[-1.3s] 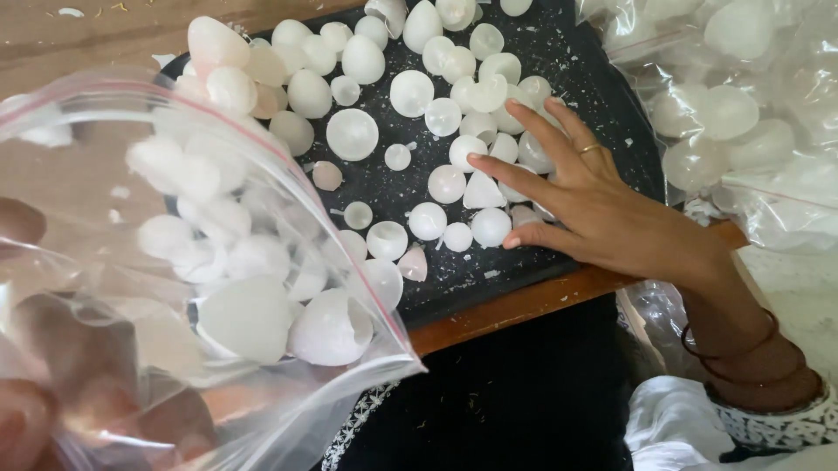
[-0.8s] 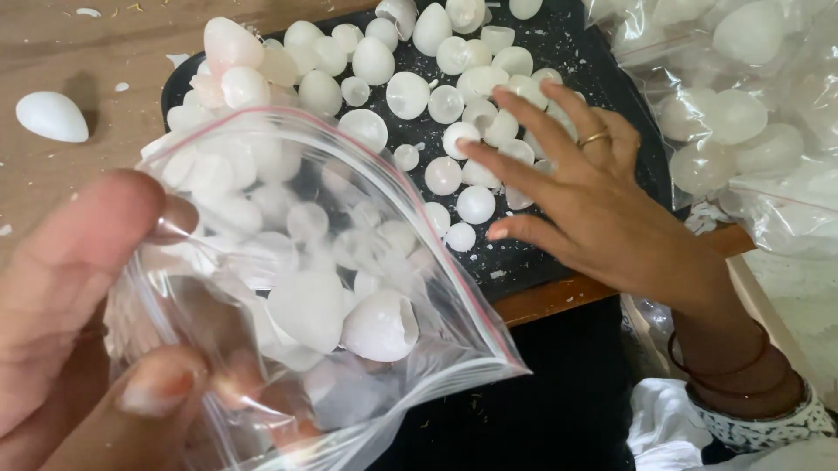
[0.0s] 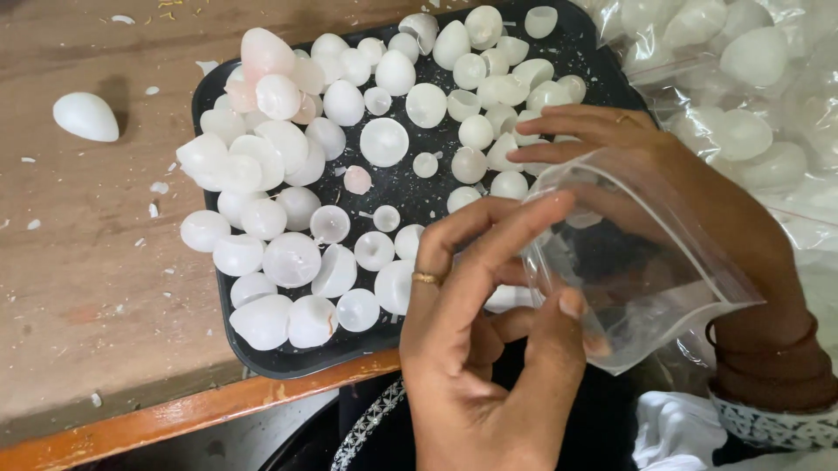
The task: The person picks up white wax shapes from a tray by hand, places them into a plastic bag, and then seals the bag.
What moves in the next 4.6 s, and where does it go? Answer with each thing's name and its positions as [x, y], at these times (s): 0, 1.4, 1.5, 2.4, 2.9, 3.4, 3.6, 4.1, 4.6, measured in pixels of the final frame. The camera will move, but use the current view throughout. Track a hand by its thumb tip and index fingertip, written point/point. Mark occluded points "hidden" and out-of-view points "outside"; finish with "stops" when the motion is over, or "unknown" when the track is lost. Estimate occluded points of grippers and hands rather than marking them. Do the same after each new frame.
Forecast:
clear zip plastic bag: [618, 262] [586, 254] [576, 243] [569, 243] [548, 261] [557, 258] [571, 260] [506, 219] [492, 214]
large white wax cone: [297, 207] [297, 207] [297, 207] [297, 207] [297, 207] [297, 207] [311, 220] [433, 141] [595, 65]
left hand: [572, 304]/[562, 202] [531, 273]/[511, 176] [523, 270]/[504, 170] [597, 330]/[579, 213] [573, 358]/[554, 263] [573, 363]/[559, 265] [568, 360]/[553, 264] [487, 268]/[458, 179] [440, 216]/[426, 149]
right hand: [552, 202]/[521, 157] [638, 242]/[585, 215] [678, 300]/[611, 246] [530, 207]/[491, 177] [326, 259]/[275, 286] [371, 182]/[324, 203] [329, 232]/[279, 229] [437, 165]/[406, 137] [661, 42]/[605, 51]

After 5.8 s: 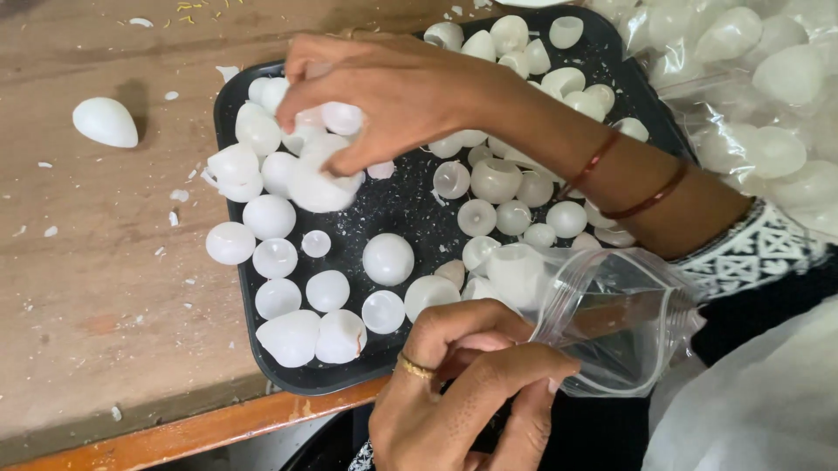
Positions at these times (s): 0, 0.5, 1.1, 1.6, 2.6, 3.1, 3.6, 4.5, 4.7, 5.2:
clear zip plastic bag: [592, 314] [598, 319] [592, 324] [605, 322] [621, 302] [623, 302] [595, 280] [582, 293] [579, 297] [574, 295]
large pale pink wax cone: [376, 98] [472, 126] [457, 161] [457, 161] [577, 102] [561, 337] [580, 324] hidden hidden hidden
large white wax cone: [516, 275] [522, 280] [514, 283] [528, 282] [574, 281] [587, 283] [600, 278] hidden hidden hidden
left hand: [552, 363]/[557, 352] [561, 381]/[573, 363] [561, 377]/[572, 365] [565, 379]/[582, 362] [547, 337]/[569, 319] [531, 314]/[557, 294] [519, 282]/[508, 239] [662, 291]/[651, 252] [645, 283]/[642, 259] [616, 290]/[630, 284]
right hand: [338, 177]/[298, 133] [476, 118]/[456, 129] [420, 149]/[395, 132] [466, 67]/[436, 52] [595, 135]/[580, 66] [712, 349]/[694, 233] [717, 210]/[730, 188] [672, 267]/[680, 253] [671, 267]/[681, 259] [657, 281]/[673, 266]

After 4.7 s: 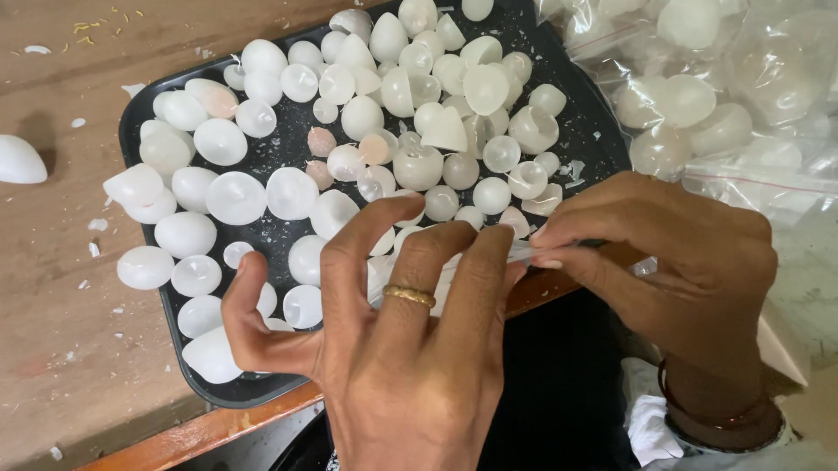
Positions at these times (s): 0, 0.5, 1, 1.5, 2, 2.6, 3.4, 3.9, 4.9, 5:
clear zip plastic bag: [448, 275] [445, 273] [438, 271] [449, 270] [451, 270] [437, 281] [434, 274] [427, 273] [458, 277] [454, 278]
left hand: [498, 252]/[489, 228] [479, 263]/[488, 255] [472, 264]/[483, 255] [457, 281]/[440, 283] [465, 285]/[438, 278] [432, 320]/[423, 301] [430, 315]/[430, 309] [423, 311]/[419, 291] [411, 272]/[397, 267] [421, 283]/[400, 271]
right hand: [542, 233]/[548, 223] [529, 248]/[538, 231] [514, 242]/[535, 230] [498, 264]/[515, 240] [509, 246]/[523, 243] [468, 298]/[480, 279] [459, 286]/[477, 293] [438, 318]/[452, 290] [518, 236]/[534, 230] [525, 246]/[542, 230]

